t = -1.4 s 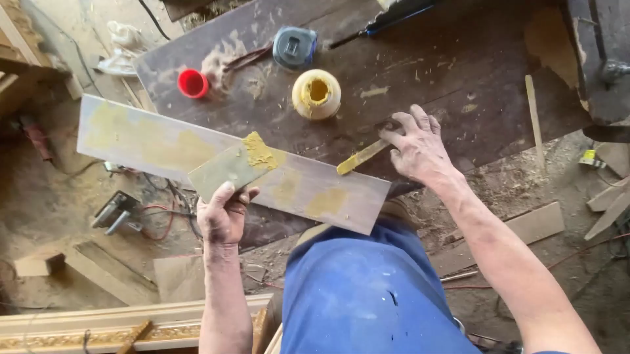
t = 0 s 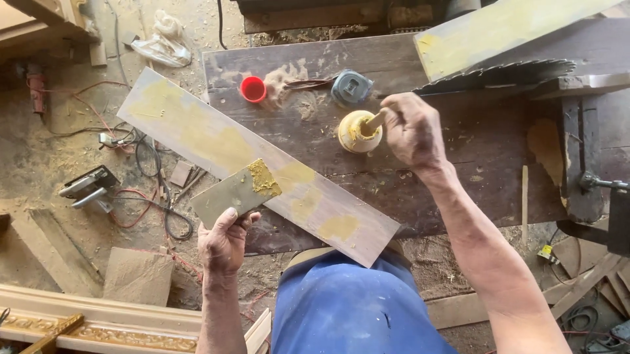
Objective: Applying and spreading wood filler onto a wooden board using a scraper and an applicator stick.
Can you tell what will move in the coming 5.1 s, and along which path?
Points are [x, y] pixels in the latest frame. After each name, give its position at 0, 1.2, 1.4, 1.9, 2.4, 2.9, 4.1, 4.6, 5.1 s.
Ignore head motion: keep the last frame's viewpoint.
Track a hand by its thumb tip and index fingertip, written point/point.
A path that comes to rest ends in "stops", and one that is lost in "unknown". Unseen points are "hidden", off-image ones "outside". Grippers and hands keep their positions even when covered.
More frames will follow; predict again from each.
flat rectangular scraper: [236, 194] [253, 197] [262, 199] [267, 205] [287, 218] [300, 230] [384, 247] [367, 245] [370, 235]
applicator stick with yellow tip: [377, 120] [405, 182] [405, 221] [415, 216] [395, 241] [395, 241] [430, 215] [409, 211] [413, 211]
left hand: [234, 209]/[226, 203] [247, 211]/[245, 206] [257, 214]/[255, 208] [264, 220]/[259, 213] [285, 232]/[283, 227] [299, 245]/[296, 240] [370, 263]/[383, 246] [355, 263]/[366, 245] [371, 252]/[372, 237]
right hand: [383, 107]/[381, 105] [436, 169]/[434, 171] [432, 207]/[433, 207] [449, 211]/[448, 213] [416, 265]/[406, 256] [413, 264]/[408, 253] [402, 241]/[414, 246] [386, 240]/[397, 242] [386, 238]/[394, 244]

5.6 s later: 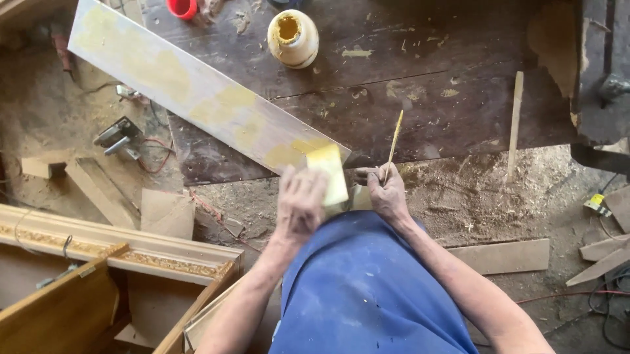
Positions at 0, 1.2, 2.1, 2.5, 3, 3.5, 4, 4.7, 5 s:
long wooden board with yellow filler patches: [207, 96] [207, 100] [210, 100] [213, 101] [221, 107] [224, 102] [224, 104] [224, 103] [214, 98]
flat rectangular scraper: [328, 175] [322, 171] [278, 169] [289, 198] [283, 197] [320, 210] [314, 223] [280, 191] [335, 202]
applicator stick with yellow tip: [395, 143] [367, 123] [363, 126] [362, 127] [359, 126] [359, 125] [354, 126] [355, 124] [359, 126]
left hand: [331, 194]/[325, 177] [318, 185]/[321, 172] [272, 190]/[272, 171] [294, 216]/[288, 197] [293, 209]/[285, 195] [322, 223]/[326, 209] [317, 237]/[318, 222] [270, 216]/[269, 195] [337, 223]/[339, 204]
right hand: [365, 172]/[373, 178] [359, 152]/[363, 160] [357, 155]/[366, 162] [351, 157]/[362, 161] [352, 157]/[353, 146] [349, 157]/[352, 146] [347, 157]/[348, 146] [351, 155]/[352, 144] [353, 157]/[354, 145]

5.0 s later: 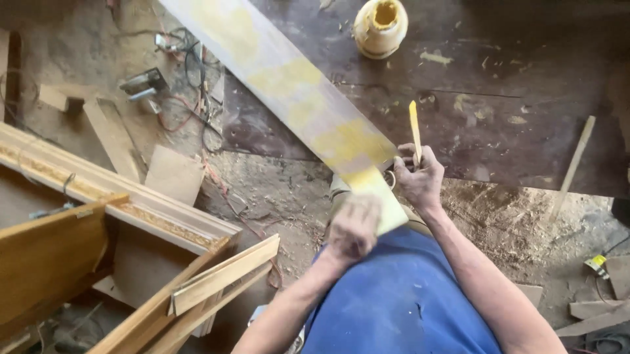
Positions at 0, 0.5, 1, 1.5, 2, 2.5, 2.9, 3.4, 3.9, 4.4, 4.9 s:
long wooden board with yellow filler patches: [269, 69] [259, 60] [258, 56] [260, 56] [262, 57] [265, 60] [269, 65] [266, 59] [267, 65] [269, 70] [267, 71]
flat rectangular scraper: [377, 200] [332, 111] [331, 126] [287, 64] [307, 106] [295, 108] [314, 116] [312, 104] [300, 114] [321, 47] [342, 44]
applicator stick with yellow tip: [415, 131] [418, 141] [420, 151] [420, 154] [416, 156] [411, 155] [411, 158] [413, 157] [408, 159] stops
left hand: [375, 221]/[380, 203] [326, 125]/[335, 111] [327, 141]/[334, 131] [282, 67]/[279, 58] [277, 122]/[308, 105] [261, 120]/[297, 105] [288, 127]/[313, 114] [290, 110]/[315, 108] [274, 118]/[302, 114] [319, 46]/[325, 47] [338, 44]/[349, 41]
right hand: [400, 160]/[405, 148] [399, 161]/[404, 149] [399, 162]/[404, 158] [399, 161]/[405, 155] [398, 156]/[404, 145] [398, 157]/[402, 146] [398, 160]/[401, 150] [397, 157]/[403, 143] [399, 162]/[400, 156] [399, 158]/[399, 164] [397, 159]/[399, 166]

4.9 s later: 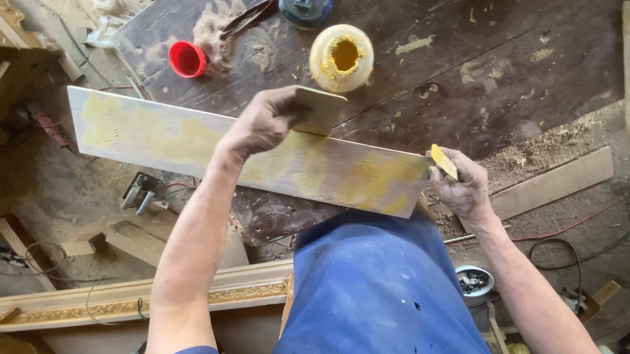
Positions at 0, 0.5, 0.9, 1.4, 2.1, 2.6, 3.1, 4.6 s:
long wooden board with yellow filler patches: [251, 160] [243, 150] [244, 150] [250, 150] [249, 150] [249, 151] [233, 148] [248, 151]
flat rectangular scraper: [317, 110] [308, 155] [305, 168] [309, 172] [328, 176] [306, 193] [259, 193] [267, 148]
applicator stick with yellow tip: [444, 162] [446, 162] [445, 162] [446, 158] [436, 155] [401, 147] [359, 143] [427, 156]
left hand: [312, 111]/[322, 103] [303, 156]/[311, 150] [301, 172]/[311, 163] [290, 179]/[301, 160] [321, 180]/[326, 173] [314, 195]/[319, 181] [263, 196]/[259, 187] [279, 159]/[280, 161]
right hand: [431, 167]/[438, 173] [432, 167]/[431, 156] [430, 166]/[432, 167] [433, 165]/[434, 164] [431, 167]/[433, 156] [427, 172]/[440, 173] [381, 167]/[396, 157] [447, 180]/[447, 166]

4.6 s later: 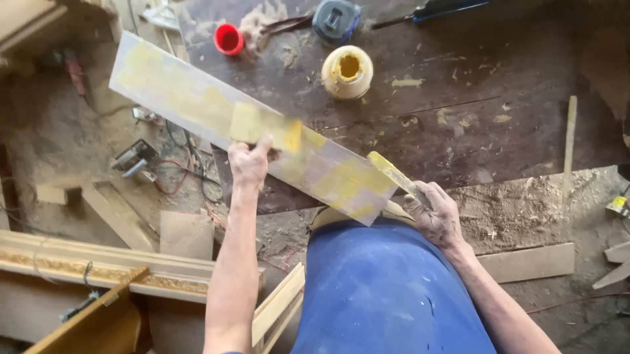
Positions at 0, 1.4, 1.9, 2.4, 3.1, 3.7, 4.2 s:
long wooden board with yellow filler patches: [248, 128] [248, 128] [252, 129] [276, 162] [310, 172] [290, 168] [277, 163]
flat rectangular scraper: [266, 127] [247, 169] [99, 77] [100, 64] [126, 126] [120, 114] [314, 197]
applicator stick with yellow tip: [398, 178] [446, 125] stops
left hand: [273, 138]/[273, 142] [239, 179]/[239, 177] [97, 83]/[102, 87] [99, 71]/[107, 67] [105, 142]/[123, 135] [140, 145]/[132, 147] [295, 205]/[316, 193]
right hand: [407, 196]/[410, 185] [432, 162]/[458, 141] [372, 222]/[374, 202] [433, 181]/[430, 174] [434, 182]/[442, 186] [429, 186]/[437, 187] [407, 180]/[406, 192]

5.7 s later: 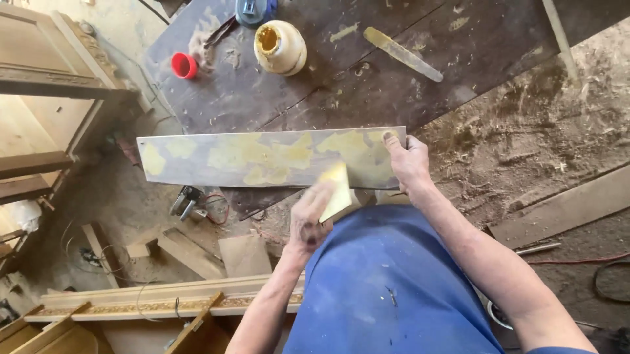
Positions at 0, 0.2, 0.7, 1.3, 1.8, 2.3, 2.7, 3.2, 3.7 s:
long wooden board with yellow filler patches: [271, 159] [268, 157] [265, 159] [266, 157] [260, 157] [268, 158] [253, 178] outside outside
flat rectangular scraper: [336, 192] [339, 181] [341, 197] [281, 135] [315, 165] [387, 178] [133, 178] [23, 117] outside
left hand: [332, 208]/[331, 185] [331, 193]/[339, 175] [331, 199]/[341, 188] [287, 139]/[285, 144] [306, 179]/[309, 159] [375, 219]/[380, 224] [149, 182]/[154, 187] [77, 130]/[30, 98] outside
right hand: [382, 133]/[385, 144] [384, 131]/[387, 142] [386, 133]/[390, 144] [391, 133]/[395, 145] [382, 129]/[386, 144] [393, 133]/[393, 147] [420, 122]/[416, 125] unknown

